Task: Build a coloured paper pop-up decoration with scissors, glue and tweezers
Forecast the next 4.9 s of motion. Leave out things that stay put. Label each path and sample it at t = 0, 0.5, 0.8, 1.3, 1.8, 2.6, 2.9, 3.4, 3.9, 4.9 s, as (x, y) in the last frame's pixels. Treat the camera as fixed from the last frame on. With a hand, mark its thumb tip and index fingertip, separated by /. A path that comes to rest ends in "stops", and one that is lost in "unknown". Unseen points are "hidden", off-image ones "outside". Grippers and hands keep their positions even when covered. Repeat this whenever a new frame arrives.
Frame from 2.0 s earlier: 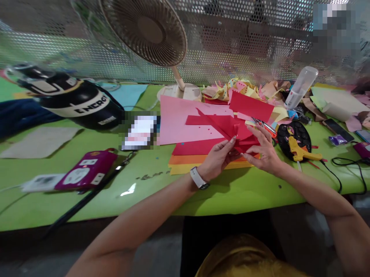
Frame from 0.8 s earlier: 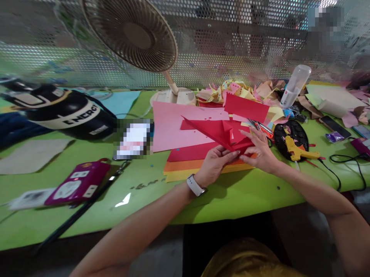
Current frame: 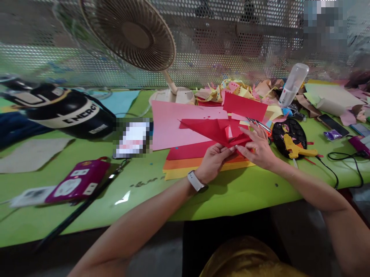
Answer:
left hand: (237, 148)/(236, 146) (230, 141)/(225, 142) (232, 143)/(228, 143) (229, 141)/(223, 144) (229, 142)/(222, 144) (231, 145)/(223, 147) (231, 144)/(227, 142) (236, 150)/(234, 145) (239, 151)/(236, 146) (239, 150)/(238, 146)
right hand: (237, 148)/(244, 156) (238, 146)/(238, 142) (236, 150)/(238, 151) (236, 150)/(239, 153) (238, 150)/(240, 153) (244, 140)/(246, 151) (245, 139)/(246, 151) (240, 145)/(245, 151) stops

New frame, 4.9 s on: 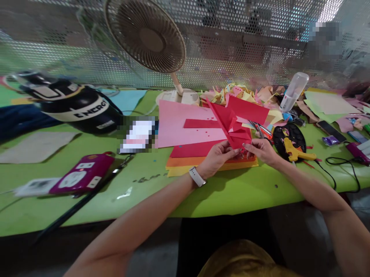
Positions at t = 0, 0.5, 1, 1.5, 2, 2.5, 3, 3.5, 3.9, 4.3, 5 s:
red folded paper pop-up card: (233, 129) (240, 137) (235, 152) (241, 140) (237, 147) (232, 147) (218, 139) (227, 146) (224, 142) (226, 139) (228, 138)
left hand: (242, 151)/(241, 147) (232, 141)/(234, 139) (225, 142)/(223, 144) (215, 130)/(222, 128) (240, 142)/(240, 143) (238, 140)/(237, 143) (221, 127)/(222, 131) (232, 136)/(231, 142) (230, 135)/(231, 142) (232, 137)/(234, 140) (236, 144)/(238, 140)
right hand: (242, 147)/(247, 154) (273, 125)/(268, 130) (244, 147)/(244, 150) (247, 139)/(246, 143) (237, 152)/(244, 158) (233, 160)/(244, 165) (240, 173)/(243, 176) (240, 166)/(231, 165) (239, 159)/(239, 161) (238, 151)/(247, 155) (240, 148)/(251, 153)

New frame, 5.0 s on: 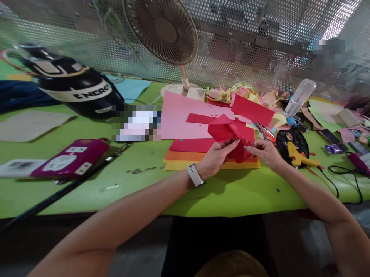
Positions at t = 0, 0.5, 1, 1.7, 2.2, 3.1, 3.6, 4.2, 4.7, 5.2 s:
red folded paper pop-up card: (233, 135) (231, 138) (231, 138) (230, 138) (231, 138) (231, 137) (230, 137) (228, 138) (226, 137) (225, 136)
right hand: (244, 147)/(254, 154) (242, 150)/(252, 156) (243, 148)/(252, 157) (243, 148)/(252, 157) (244, 148)/(253, 157) (244, 148)/(253, 159) (243, 149)/(251, 157) (240, 152)/(246, 159) (243, 151)/(245, 157) (239, 157)/(241, 159)

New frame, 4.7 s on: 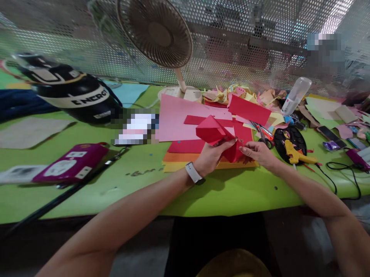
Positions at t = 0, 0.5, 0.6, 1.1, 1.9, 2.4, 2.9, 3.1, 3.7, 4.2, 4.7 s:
red folded paper pop-up card: (223, 137) (221, 136) (222, 135) (222, 137) (222, 137) (223, 137) (226, 141) (227, 142) (229, 143) (225, 137) (224, 137)
left hand: (238, 141)/(235, 138) (236, 138)/(234, 137) (236, 139)/(233, 136) (235, 138)/(232, 135) (235, 143)/(234, 139) (235, 145)/(235, 142) (239, 150)/(238, 146) (240, 152)/(240, 148) (242, 153)/(240, 149) (237, 144)/(236, 140) (236, 143)/(235, 139)
right hand: (239, 150)/(242, 156) (236, 157)/(238, 158) (236, 156)/(238, 159) (233, 159)/(238, 160) (244, 150)/(244, 153) (243, 156)/(244, 157) (243, 164)/(245, 167) (244, 166)/(247, 169) (246, 167)/(247, 169) (242, 160)/(242, 163) (240, 158)/(244, 163)

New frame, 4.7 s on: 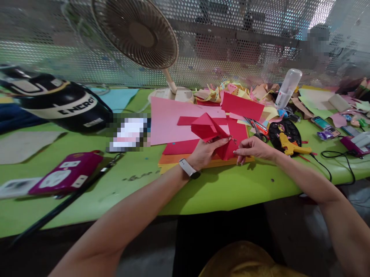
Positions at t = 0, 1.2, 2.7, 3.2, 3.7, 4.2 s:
red folded paper pop-up card: (217, 134) (219, 136) (220, 138) (220, 134) (233, 128) (235, 128)
left hand: (230, 139)/(229, 136) (235, 144)/(232, 143) (235, 145)/(232, 144) (235, 143)/(232, 142) (237, 147)/(234, 146) (240, 148)/(238, 148)
right hand: (234, 153)/(239, 158) (234, 156)/(241, 158) (233, 157)/(239, 162) (234, 151)/(239, 153) (238, 139)/(241, 144) (239, 139)/(241, 145)

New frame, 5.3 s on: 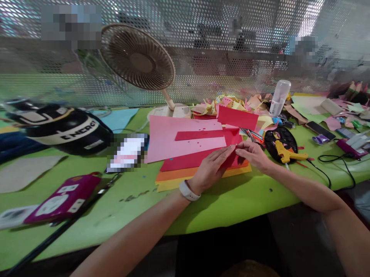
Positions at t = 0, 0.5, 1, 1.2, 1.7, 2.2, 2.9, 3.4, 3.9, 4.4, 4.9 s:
red folded paper pop-up card: (230, 155) (223, 146) (227, 144) (223, 147) (221, 153) (226, 147) (229, 150) (225, 151) (223, 151) stops
metal tweezers: (255, 135) (255, 135) (255, 135) (255, 135) (255, 135) (255, 135) (255, 135) (255, 133) (255, 132) (255, 131) (242, 130)
left hand: (230, 163)/(237, 149) (216, 143)/(215, 139) (205, 137)/(201, 128) (197, 132)/(202, 135) (213, 153)/(210, 149) (213, 150)/(220, 149) (225, 156)/(236, 156) (219, 154)/(220, 140) (213, 149)/(214, 139) stops
right hand: (234, 150)/(236, 152) (242, 138)/(240, 140) (243, 139)/(245, 142) (244, 139)/(245, 142) (240, 144)/(241, 147) (242, 147)/(231, 138) (238, 150)/(237, 155) (237, 147)/(238, 145) (241, 139)/(239, 134) (252, 132)/(251, 133) (239, 129)/(236, 131)

